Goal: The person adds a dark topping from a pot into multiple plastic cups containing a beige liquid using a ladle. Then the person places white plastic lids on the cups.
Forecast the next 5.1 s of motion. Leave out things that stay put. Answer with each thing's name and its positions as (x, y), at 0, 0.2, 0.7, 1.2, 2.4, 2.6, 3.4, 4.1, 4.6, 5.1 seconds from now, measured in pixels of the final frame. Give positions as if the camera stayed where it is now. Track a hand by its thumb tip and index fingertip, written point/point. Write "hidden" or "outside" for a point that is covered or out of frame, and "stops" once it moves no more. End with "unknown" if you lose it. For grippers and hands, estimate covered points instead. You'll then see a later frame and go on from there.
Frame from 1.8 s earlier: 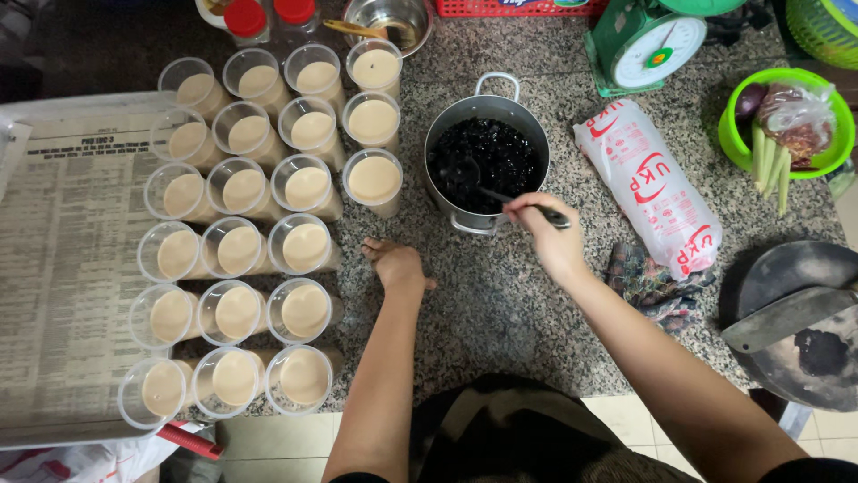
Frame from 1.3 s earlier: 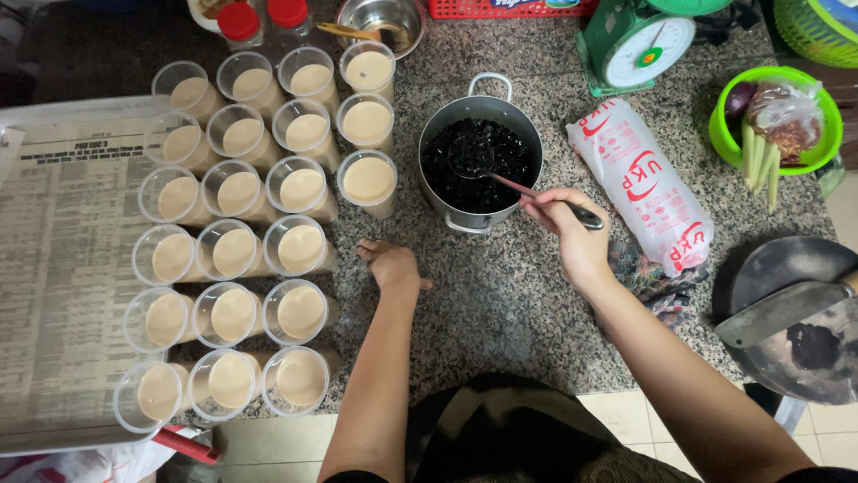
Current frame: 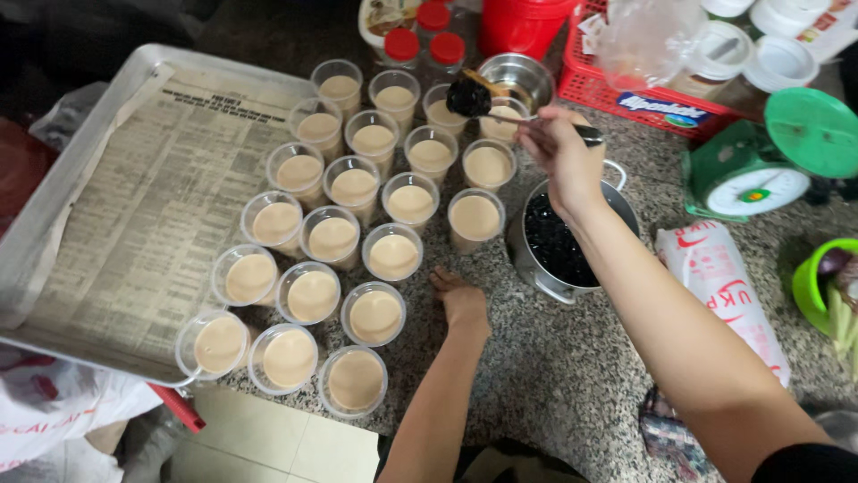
metal ladle with black handle: (517, 121) (490, 112) (480, 128) (601, 233) (611, 247) (613, 250) (618, 197) (467, 150) (454, 159) (608, 214)
two-handled metal pot of dark jelly: (576, 233) (576, 233) (576, 233) (576, 233) (576, 233) (576, 233) (576, 233) (576, 233) (576, 233) (554, 201)
left hand: (477, 328)/(451, 275) (469, 304)/(452, 276) (467, 317)/(452, 281) (475, 323)/(440, 264) (472, 323)/(438, 263) (476, 323)/(438, 261) (479, 320)/(444, 261) (464, 287)/(449, 266) (466, 298)/(444, 263) (523, 246)/(525, 254)
right hand: (551, 122)/(547, 114) (507, 124)/(498, 119) (485, 186)/(475, 167) (596, 272)/(591, 262) (641, 269)/(630, 262) (645, 267)/(635, 260) (663, 211)/(654, 199) (488, 156)/(480, 151) (464, 212)/(454, 199) (618, 245)/(609, 237)

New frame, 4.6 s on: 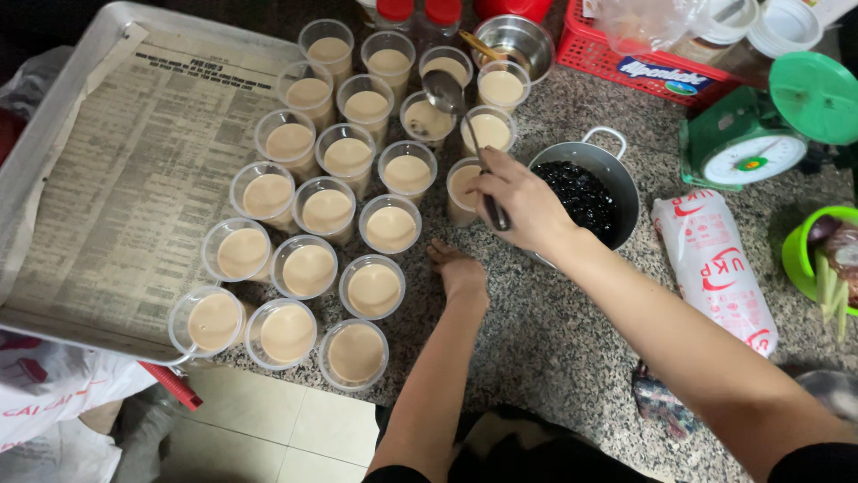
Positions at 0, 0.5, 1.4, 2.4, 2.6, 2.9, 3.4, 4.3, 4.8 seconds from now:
metal ladle with black handle: (473, 142) (625, 205) (502, 299) (538, 333) (548, 333) (550, 339) (559, 337) (480, 206) (480, 212)
two-handled metal pot of dark jelly: (581, 201) (572, 189) (505, 252) (487, 317) stops
left hand: (469, 283)/(447, 246) (529, 232)/(531, 240) (449, 298)/(449, 291) (430, 328)/(434, 327) (406, 325)/(413, 314) (409, 343)/(413, 310) (383, 343)/(392, 307) (342, 345)/(356, 300) (367, 342)/(379, 299)
right hand: (481, 199)/(472, 185) (633, 237)/(624, 228) (509, 321)/(501, 317) (571, 358)/(559, 353) (584, 361)/(572, 353) (583, 364)/(569, 356) (602, 356)/(588, 352) (501, 229)/(493, 223) (483, 276)/(476, 266)

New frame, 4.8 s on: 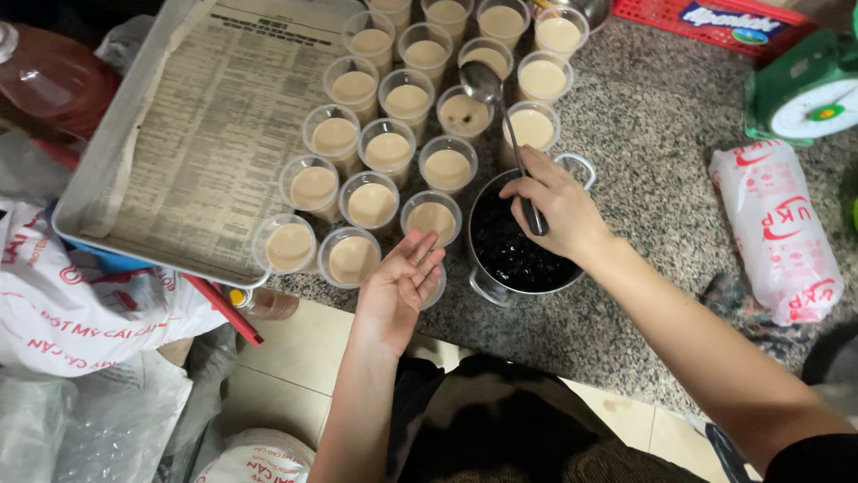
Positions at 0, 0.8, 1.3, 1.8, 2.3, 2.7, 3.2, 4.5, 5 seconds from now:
metal ladle with black handle: (511, 138) (521, 236) (538, 237) (560, 218) (520, 215) (489, 227) (541, 205) (578, 214) (470, 170)
two-handled metal pot of dark jelly: (527, 232) (511, 200) (504, 213) stops
left hand: (412, 267)/(420, 233) (458, 263)/(459, 260) (447, 269)/(441, 269) (402, 265)/(393, 263) (384, 265)/(382, 262) (389, 266)/(383, 266) (413, 274)/(409, 269) (439, 268)/(434, 268) (387, 277)/(382, 272)
right hand: (517, 201)/(510, 191) (533, 283)/(528, 277) (574, 259)/(562, 257) (606, 235)/(593, 233) (564, 242)/(554, 236) (516, 291)/(504, 279) (564, 254)/(555, 247) (623, 236)/(613, 233) (497, 201)/(487, 197)

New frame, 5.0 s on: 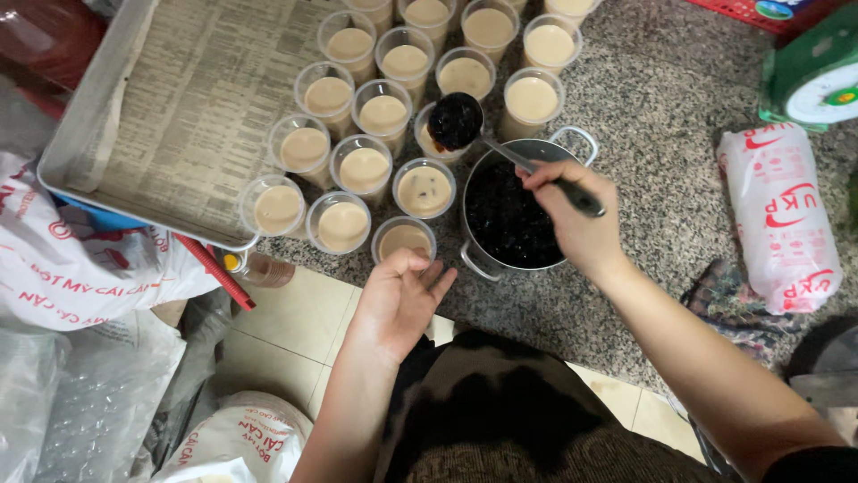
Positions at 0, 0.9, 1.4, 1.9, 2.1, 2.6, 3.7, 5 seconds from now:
metal ladle with black handle: (512, 156) (606, 199) (559, 249) (581, 248) (587, 246) (523, 279) (584, 208) (665, 347)
two-handled metal pot of dark jelly: (527, 205) (527, 205) (527, 205) (527, 205) (527, 205) (527, 205) (535, 201) (585, 378)
left hand: (422, 265)/(416, 259) (496, 264)/(496, 257) (486, 283)/(485, 272) (434, 309)/(436, 289) (413, 328)/(420, 298) (386, 344)/(396, 317) (486, 249)/(499, 239) (514, 446)/(485, 352)
right hand: (539, 189)/(529, 185) (631, 243)/(622, 238) (578, 271)/(570, 273) (623, 267)/(612, 270) (634, 274)/(622, 271) (579, 298)/(567, 302) (605, 273)/(592, 262) (734, 416)/(718, 406)

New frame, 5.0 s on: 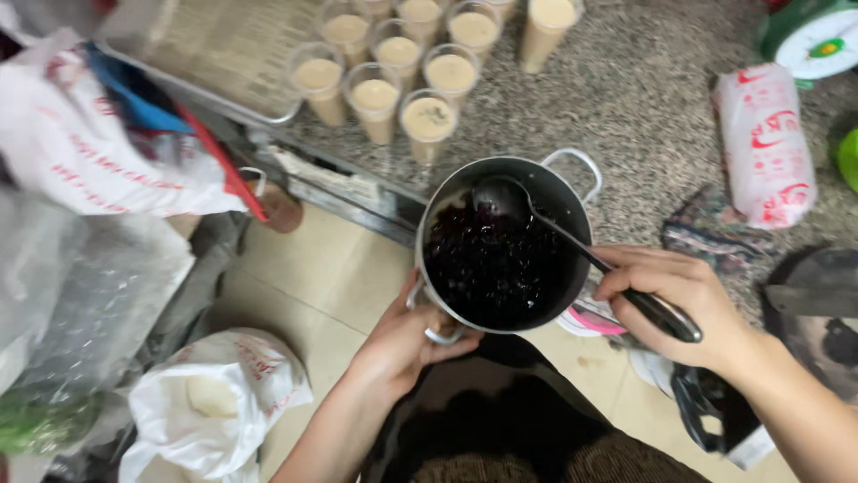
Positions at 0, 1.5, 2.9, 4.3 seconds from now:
metal ladle with black handle: (576, 244) (288, 75) (324, 14) outside
two-handled metal pot of dark jelly: (503, 246) (186, 9) outside outside
left hand: (442, 327)/(434, 260) (174, 115)/(157, 59) (268, 20)/outside outside
right hand: (623, 303)/(610, 292) (318, 104)/(311, 104) (348, 30)/(338, 31) outside

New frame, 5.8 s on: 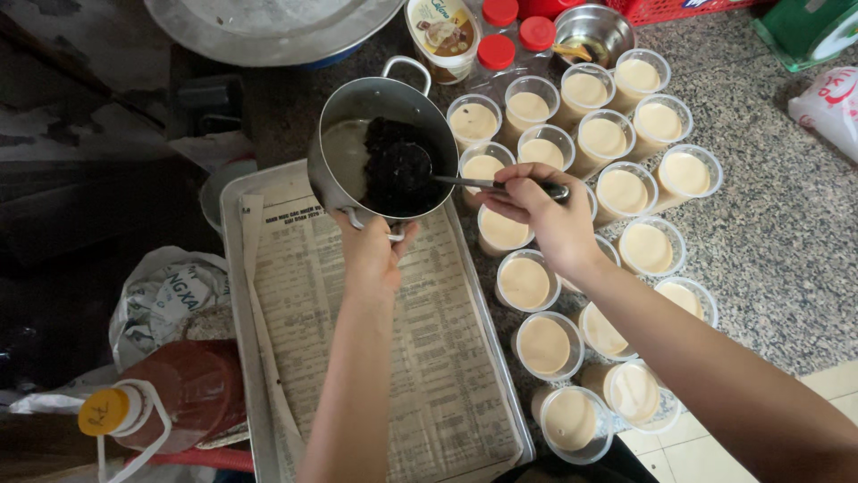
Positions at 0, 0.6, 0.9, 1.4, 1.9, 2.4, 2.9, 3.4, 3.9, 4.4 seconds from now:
metal ladle with black handle: (473, 181) (498, 158) (546, 112) (543, 115) (546, 118) (463, 201) (476, 224) (487, 213) (497, 211) (542, 180)
two-handled metal pot of dark jelly: (383, 150) (384, 154) (373, 173) (352, 194) (351, 209) (386, 186) (386, 187) (386, 192) (391, 193) (391, 200)
left hand: (391, 225)/(337, 197) (388, 219)/(333, 210) (383, 235)/(329, 227) (362, 252)/(309, 250) (364, 280)/(313, 259) (393, 244)/(337, 239) (391, 262)/(337, 236) (391, 265)/(338, 251) (396, 265)/(341, 245) (400, 269)/(345, 253)
right hand: (518, 178)/(501, 177) (547, 148)/(535, 148) (604, 101)/(593, 100) (559, 137)/(552, 136) (591, 115)/(585, 116) (482, 240)/(477, 232) (517, 228)/(506, 226) (528, 216)/(514, 216) (548, 210)/(532, 209) (577, 198)/(567, 194)

